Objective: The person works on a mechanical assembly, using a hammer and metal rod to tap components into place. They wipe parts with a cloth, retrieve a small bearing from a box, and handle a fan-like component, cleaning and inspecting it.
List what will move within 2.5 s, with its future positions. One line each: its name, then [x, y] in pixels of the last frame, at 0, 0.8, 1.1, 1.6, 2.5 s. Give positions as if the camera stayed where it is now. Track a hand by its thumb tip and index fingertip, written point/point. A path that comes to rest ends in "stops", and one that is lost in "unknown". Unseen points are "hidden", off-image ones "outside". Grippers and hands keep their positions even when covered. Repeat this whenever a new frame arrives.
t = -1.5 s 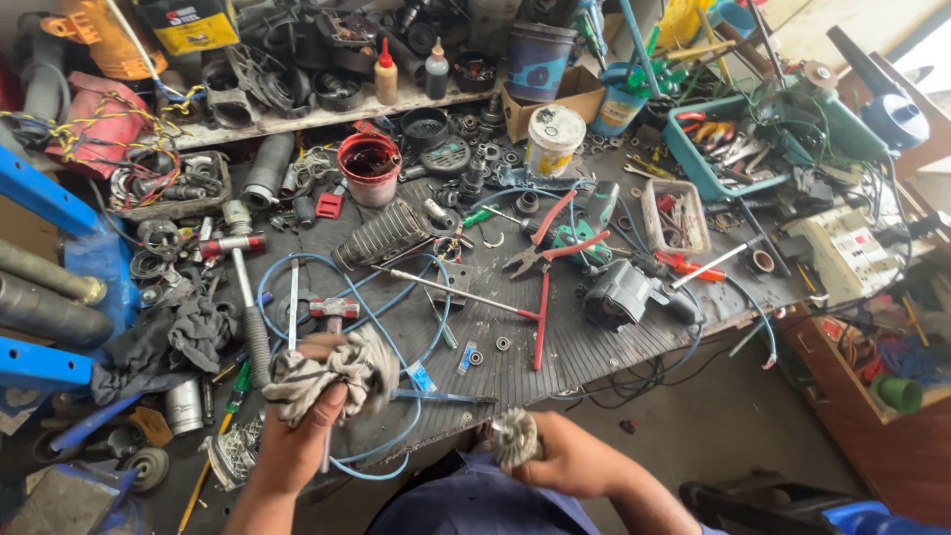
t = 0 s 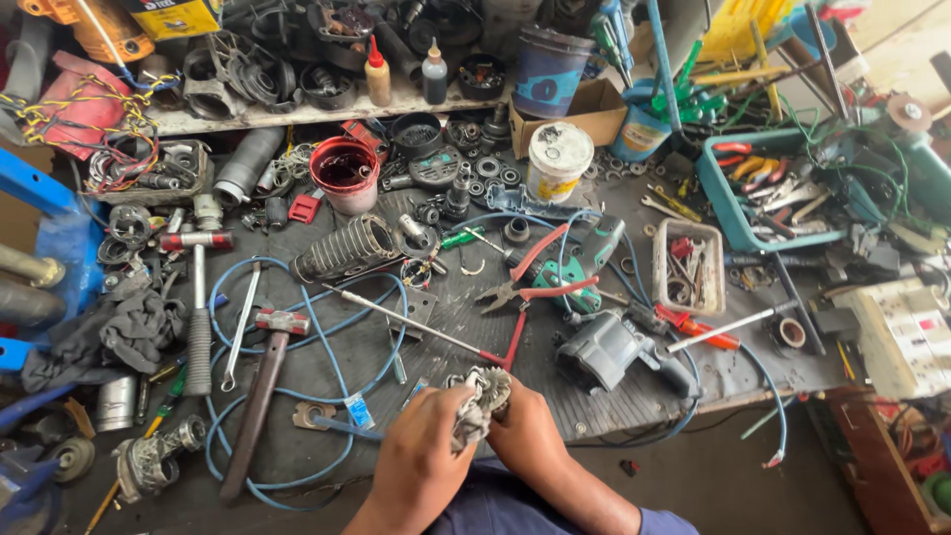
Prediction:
striped cloth rag: [467, 407] [292, 349] stops
motor rotor with fan: [492, 391] [511, 357] [494, 382] [514, 416] [492, 397]
left hand: [474, 424]/[462, 391] [442, 386]/[428, 351] [501, 429]/[457, 334] [483, 452]/[452, 371] [485, 426]/[490, 413]
right hand: [475, 410]/[483, 388] [506, 384]/[495, 367] [494, 411]/[480, 377] [506, 443]/[474, 394] [486, 423]/[479, 377]

